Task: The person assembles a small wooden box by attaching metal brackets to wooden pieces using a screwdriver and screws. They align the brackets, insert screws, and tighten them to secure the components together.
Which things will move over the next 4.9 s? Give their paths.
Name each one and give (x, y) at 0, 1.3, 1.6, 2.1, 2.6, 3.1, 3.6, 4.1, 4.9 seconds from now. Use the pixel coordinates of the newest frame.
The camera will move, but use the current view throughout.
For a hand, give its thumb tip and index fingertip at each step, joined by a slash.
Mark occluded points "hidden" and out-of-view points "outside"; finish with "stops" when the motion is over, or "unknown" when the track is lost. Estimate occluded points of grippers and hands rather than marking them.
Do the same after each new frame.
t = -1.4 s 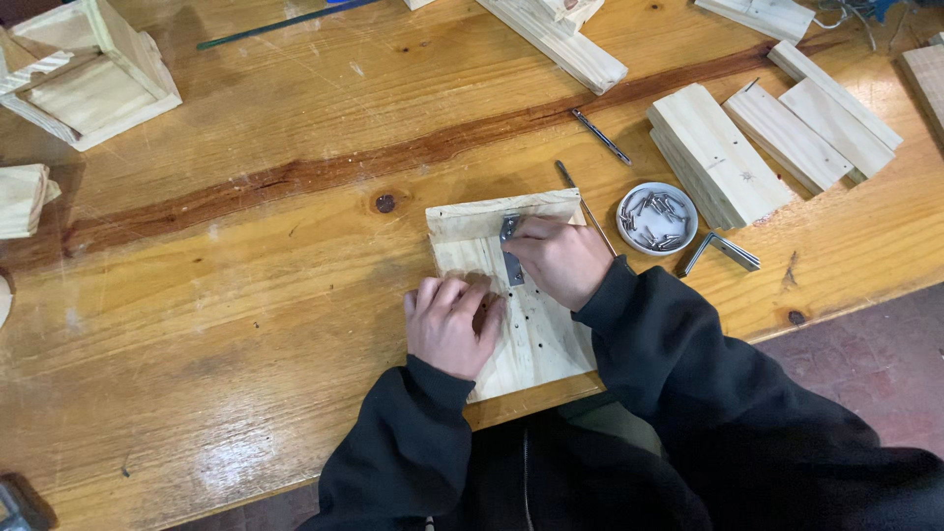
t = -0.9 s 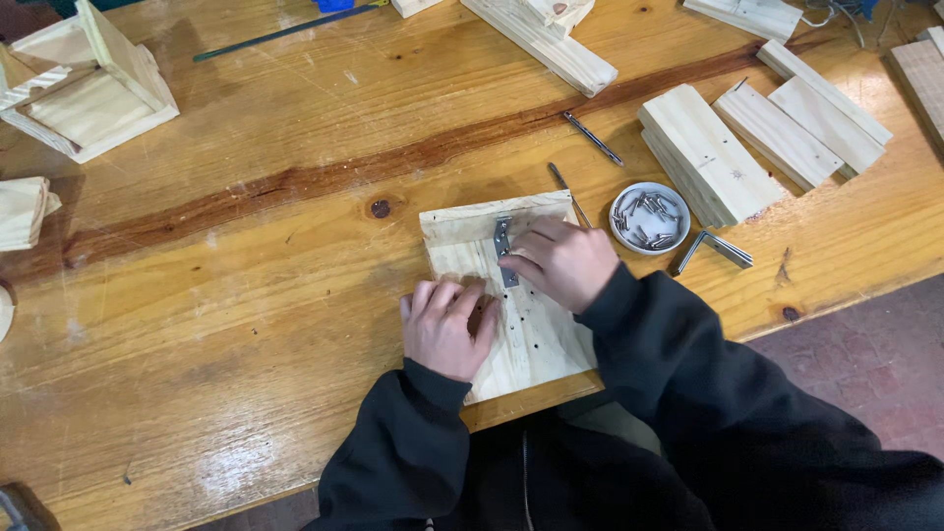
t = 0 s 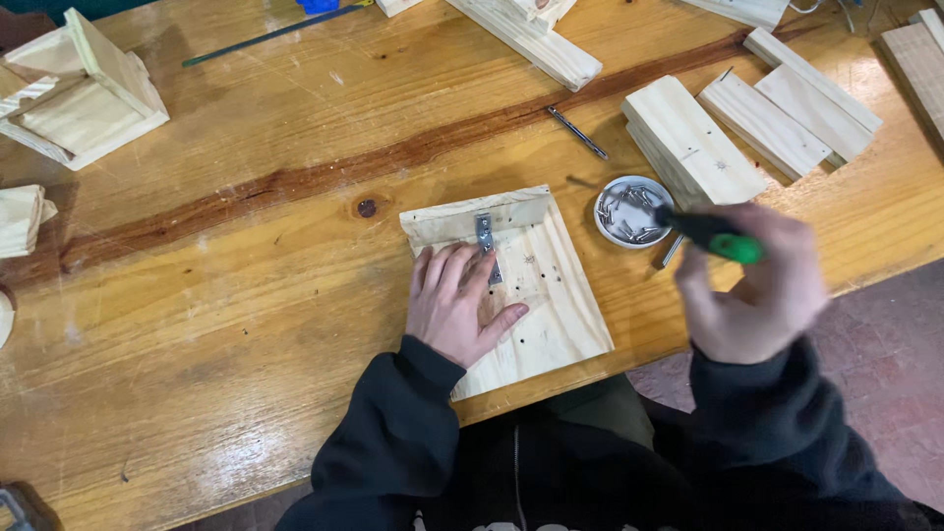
green and black screwdriver: (664, 215) (509, 193) (488, 184) (485, 184) (492, 187) (494, 186) (507, 187) (499, 186) (484, 205)
left hand: (524, 309)/(492, 255) (522, 304)/(494, 255) (493, 292)/(473, 271) (484, 290)/(471, 271) stops
right hand: (689, 241)/(687, 213) (515, 181)/(559, 118) (517, 159)/(505, 99) (513, 173)/(502, 116) (519, 176)/(516, 133) (495, 182)/(493, 134) (508, 173)/(524, 131) (488, 180)/(503, 133) (500, 191)/(491, 150)

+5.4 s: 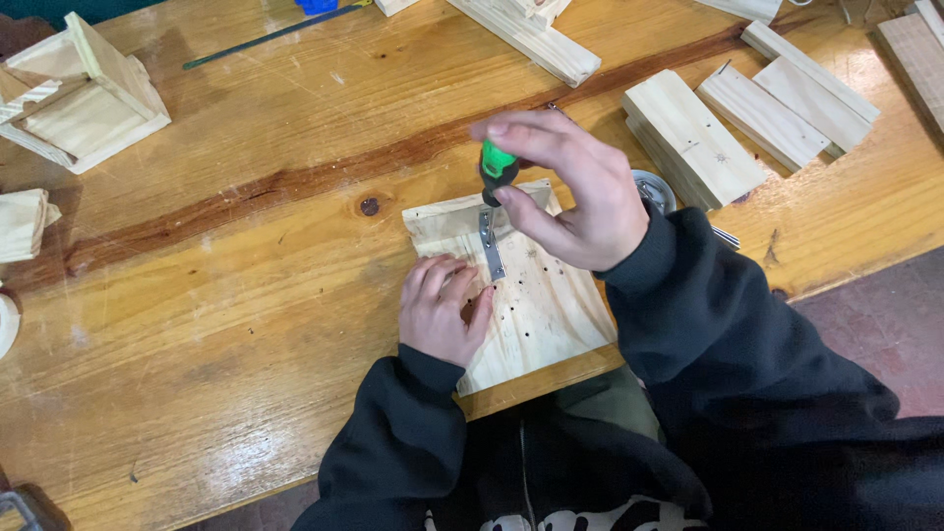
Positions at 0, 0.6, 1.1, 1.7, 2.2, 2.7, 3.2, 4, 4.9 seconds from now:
green and black screwdriver: (493, 193) (502, 176) (505, 184) (504, 194) (495, 189) (499, 194) (501, 193) (498, 193) (674, 203)
wooden base with side panel and bracket: (509, 288) (509, 288) (509, 288) (509, 288) (509, 288) (509, 288) (509, 288) (511, 285) (505, 266)
left hand: (488, 286)/(474, 270) (487, 283)/(474, 268) (491, 287)/(476, 271) (490, 287)/(475, 272) (488, 289)/(473, 274) (489, 290)/(475, 273) (493, 290)/(477, 277) (553, 388)/(493, 282) (548, 357)/(490, 265)
right hand: (499, 184)/(489, 140) (493, 176)/(523, 117) (493, 176)/(527, 125) (525, 183)/(546, 137) (515, 187)/(518, 136) (501, 185)/(525, 128) (488, 185)/(522, 148) (507, 189)/(523, 133) (679, 227)/(743, 209)

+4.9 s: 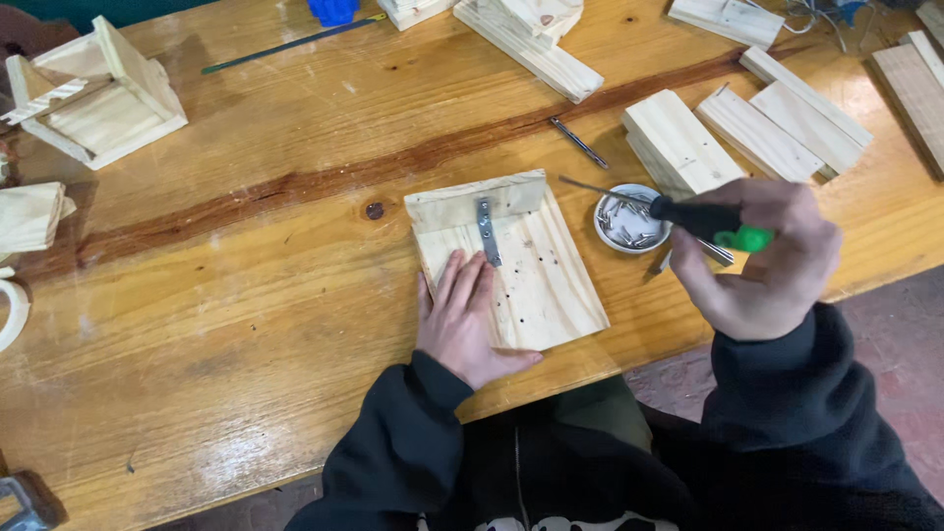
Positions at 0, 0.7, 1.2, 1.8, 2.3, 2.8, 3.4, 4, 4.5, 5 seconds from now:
green and black screwdriver: (662, 208) (609, 266) (603, 260) stops
wooden base with side panel and bracket: (503, 270) (503, 260) (501, 258) (498, 243) (500, 243) (495, 231) stops
short wooden plank with two holes: (684, 148) (684, 148) (684, 148) (684, 148) (684, 148) (684, 148) (698, 159) (591, 307) (542, 343) (542, 334)
left hand: (542, 360)/(488, 268) (538, 353)/(490, 262) (539, 350)/(487, 258) (528, 337)/(485, 266) (532, 323)/(494, 272) (561, 327)/(535, 277) (549, 307)/(531, 261) (567, 344)/(535, 259) (526, 384)/(504, 329) (524, 378)/(504, 333)
right hand: (668, 232)/(728, 215) (606, 289)/(627, 285) (605, 289)/(626, 284) (603, 293)/(625, 285) (607, 291)/(627, 287) (691, 239)/(718, 237) (698, 219)/(767, 176) (631, 345)/(636, 272) (594, 362)/(581, 310) (597, 350)/(585, 314)

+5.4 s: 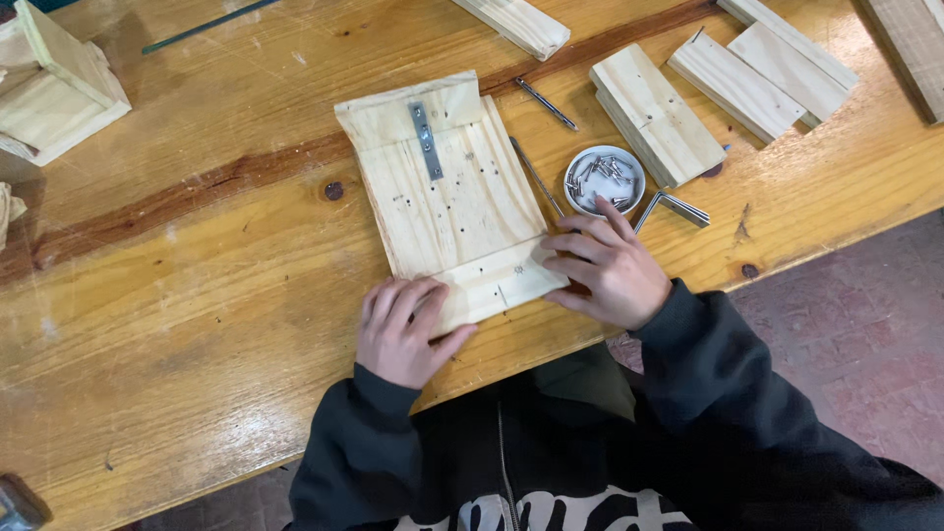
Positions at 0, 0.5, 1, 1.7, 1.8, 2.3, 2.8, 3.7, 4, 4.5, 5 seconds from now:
short wooden plank with two holes: (493, 283) (499, 310) (510, 329) (528, 312) stops
metal L-bracket: hidden hidden hidden hidden hidden hidden (661, 200) (515, 259) (512, 275) (529, 299) (530, 301)
left hand: (476, 327)/(449, 291) (480, 356)/(452, 331) (487, 378)/(494, 353) (513, 341)/(507, 305) (507, 327)/(507, 306) (534, 289)/(536, 284) (516, 279)/(517, 281) (507, 285)/(500, 275) (498, 279)/(501, 281) (493, 300)/(490, 298) (496, 318)/(497, 312)
right hand: (544, 295)/(545, 268) (542, 313)/(551, 279) (534, 305)/(530, 283) (539, 299)/(548, 269) (562, 290)/(571, 265) (702, 232)/(708, 221) (703, 236)/(701, 232) (554, 277)/(553, 287) (526, 298)/(527, 279) (548, 297)/(546, 279) (547, 302)/(544, 281)

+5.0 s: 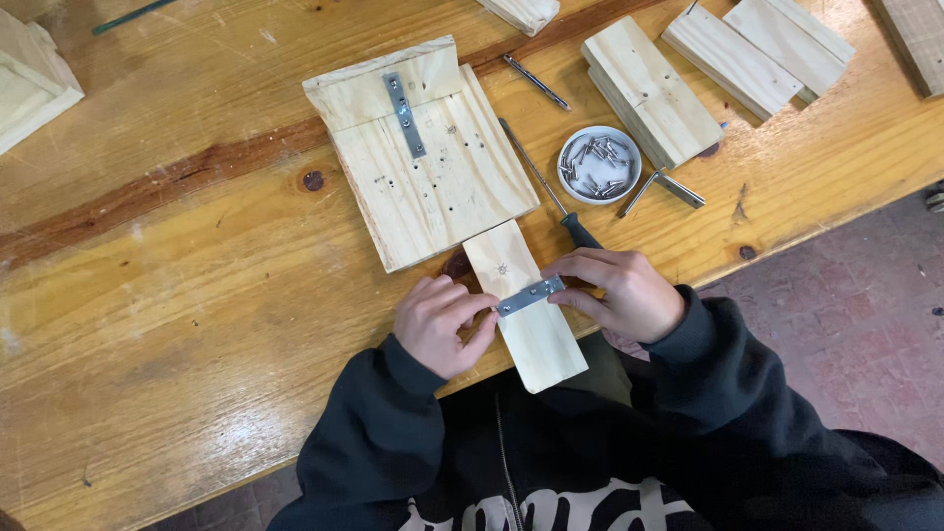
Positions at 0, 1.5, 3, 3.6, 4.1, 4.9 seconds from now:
metal L-bracket: (529, 295) (526, 295) (503, 307) (520, 300) stops
left hand: (495, 313)/(496, 307) (489, 303)/(492, 302) (491, 294)/(498, 289) (503, 301)/(502, 299) (511, 304)/(501, 302) (512, 310)/(505, 309)
right hand: (547, 295)/(543, 273) (585, 269)/(571, 248) (493, 289)/(487, 296) (501, 302)/(493, 294) (531, 290)/(512, 274) (542, 294)/(508, 270)

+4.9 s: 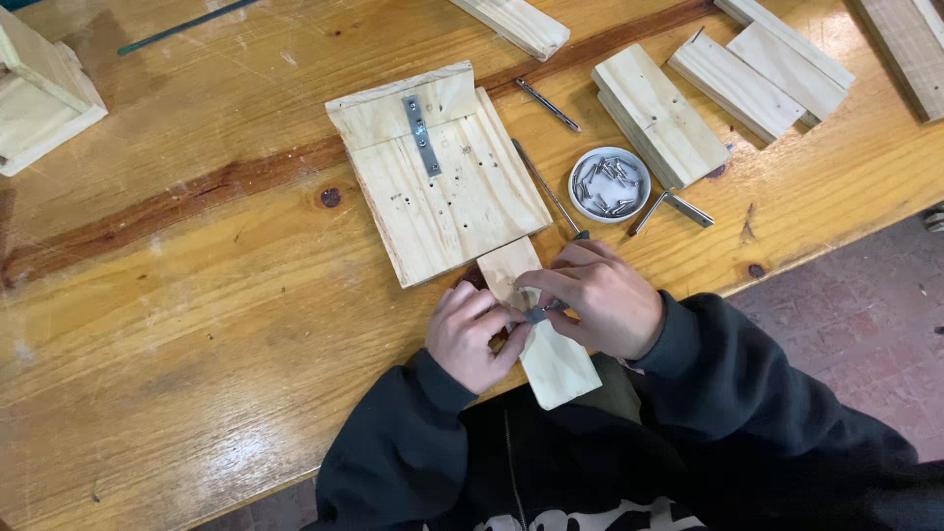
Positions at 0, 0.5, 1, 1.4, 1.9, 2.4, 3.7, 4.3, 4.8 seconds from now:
green and black screwdriver: (580, 233) (580, 233) (581, 240) (701, 226) (638, 282) (638, 285) (618, 280) (623, 274) (622, 287)
small silver screw: hidden hidden hidden hidden (544, 314) (544, 313) (573, 319) stops
left hand: (527, 325)/(520, 324) (528, 326)/(523, 324) (549, 314)/(550, 303) (552, 312)/(548, 302) (554, 314)/(555, 301) (554, 314)/(552, 300) (550, 333)/(543, 309) (548, 333)/(534, 305) (548, 334)/(534, 306)
right hand: (555, 310)/(522, 285) (558, 326)/(564, 271) (593, 288)/(611, 255) (746, 246)/(770, 214) (670, 275)/(681, 222) (664, 278)/(678, 226) (644, 281)/(672, 232) (646, 275)/(700, 234) (643, 281)/(692, 250)

